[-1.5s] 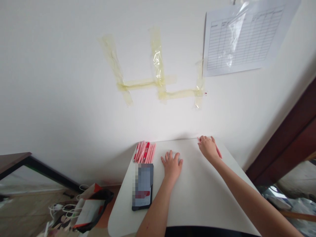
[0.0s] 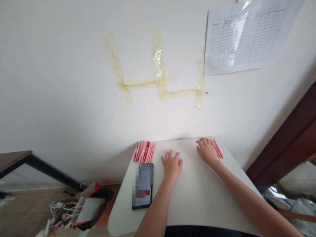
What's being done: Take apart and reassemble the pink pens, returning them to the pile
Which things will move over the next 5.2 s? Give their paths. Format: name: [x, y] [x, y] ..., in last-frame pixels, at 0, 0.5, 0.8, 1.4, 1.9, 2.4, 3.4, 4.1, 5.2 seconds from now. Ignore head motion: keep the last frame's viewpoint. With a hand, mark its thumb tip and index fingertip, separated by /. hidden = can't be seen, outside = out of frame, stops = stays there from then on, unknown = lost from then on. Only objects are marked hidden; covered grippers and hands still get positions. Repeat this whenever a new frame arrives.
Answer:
pink pen (main barrel): [154, 153] [154, 153] [154, 153] [153, 150] [159, 150] [182, 158] [182, 156] stops
left hand: [181, 160]/[179, 154] [181, 161]/[178, 154] [169, 156]/[167, 153] [152, 151]/[152, 147] [158, 152]/[158, 149] [182, 158]/[181, 161] [177, 160]/[178, 158] [174, 159]/[178, 160] [176, 159]/[177, 156]
right hand: [198, 146]/[197, 142] [189, 156]/[184, 151] [189, 156]/[184, 151] [189, 156]/[184, 151] [189, 156]/[184, 152] [191, 156]/[184, 152] [192, 154]/[189, 153] stops

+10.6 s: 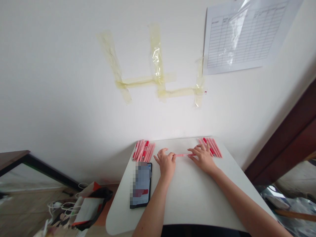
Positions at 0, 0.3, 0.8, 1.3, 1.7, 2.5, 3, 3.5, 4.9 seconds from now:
pink pen (main barrel): [180, 155] [179, 155] [180, 155] [179, 156] [180, 156] [180, 156] [179, 157] [177, 154] [173, 154]
thin white pen refill: hidden hidden hidden hidden hidden hidden hidden [185, 153] [175, 148]
pink pen upper section: [189, 155] [188, 155] [188, 155] [188, 155] [188, 155] [187, 156] [187, 157] [192, 152] [194, 150]
right hand: [190, 155]/[188, 150] [190, 155]/[189, 155] [190, 154]/[188, 154] [190, 156]/[187, 151] [191, 155]/[188, 154] [191, 156]/[186, 154] [189, 156]/[186, 156] [192, 152]/[191, 152] [195, 150]/[195, 149]

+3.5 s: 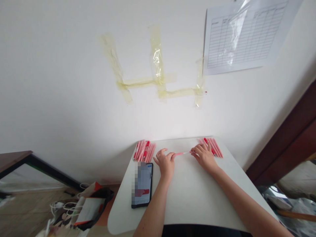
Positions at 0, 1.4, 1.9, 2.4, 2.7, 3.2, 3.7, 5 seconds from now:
thin white pen refill: [186, 153] [176, 148] stops
pink pen upper section: [193, 152] [195, 150] [195, 151] [195, 151] [192, 154] [188, 159] [186, 159] [188, 155]
left hand: [173, 156]/[175, 155] [172, 155]/[172, 159] [173, 156]/[172, 160] [173, 157]/[171, 157] [180, 160]/[181, 158] [183, 162]/[184, 162] [184, 161]/[184, 161] [182, 160]/[180, 161]
right hand: [193, 152]/[192, 152] [196, 150]/[196, 150] [196, 150]/[195, 150] [196, 150]/[195, 150] [193, 153]/[191, 154] [192, 156]/[187, 158] [191, 156]/[187, 157] [192, 154]/[188, 154]

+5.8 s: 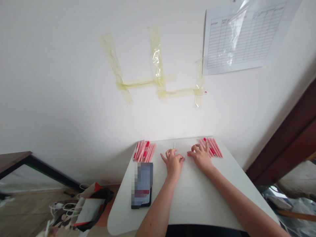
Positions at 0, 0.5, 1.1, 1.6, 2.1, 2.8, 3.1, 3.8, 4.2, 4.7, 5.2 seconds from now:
thin white pen refill: [174, 147] [174, 147] [174, 147] [174, 147] [174, 147] [174, 147] [174, 147] [175, 148] [175, 148] [177, 148] [185, 152]
left hand: [183, 160]/[183, 160] [184, 160]/[184, 160] [184, 161]/[183, 160] [180, 161]/[179, 159] [180, 161]/[180, 160] [181, 159]/[182, 159] [177, 159]/[178, 157] [173, 154]/[173, 157] [174, 155]/[173, 158] [173, 154]/[172, 157] [177, 158]/[177, 157]
right hand: [192, 154]/[188, 154] [194, 154]/[188, 154] [196, 154]/[190, 153] [190, 156]/[186, 154] [188, 157]/[186, 158] [190, 155]/[187, 153] [185, 159]/[182, 157] [190, 156]/[186, 157] [190, 156]/[185, 156] [192, 152]/[188, 150] [191, 153]/[186, 150]

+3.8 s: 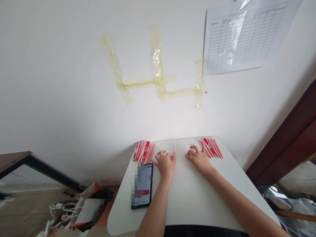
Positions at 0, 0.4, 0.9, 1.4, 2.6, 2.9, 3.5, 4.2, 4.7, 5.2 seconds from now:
thin white pen refill: [175, 148] [175, 148] [177, 148] [185, 152] [194, 150] [197, 152] [185, 163] [182, 154] stops
right hand: [190, 157]/[186, 157] [190, 157]/[185, 156] [192, 152]/[188, 151] [191, 153]/[186, 150] [197, 150]/[194, 150] [200, 149]/[197, 149] [188, 157]/[183, 158] [185, 160]/[180, 156] [185, 158]/[180, 155] [187, 155]/[183, 151]

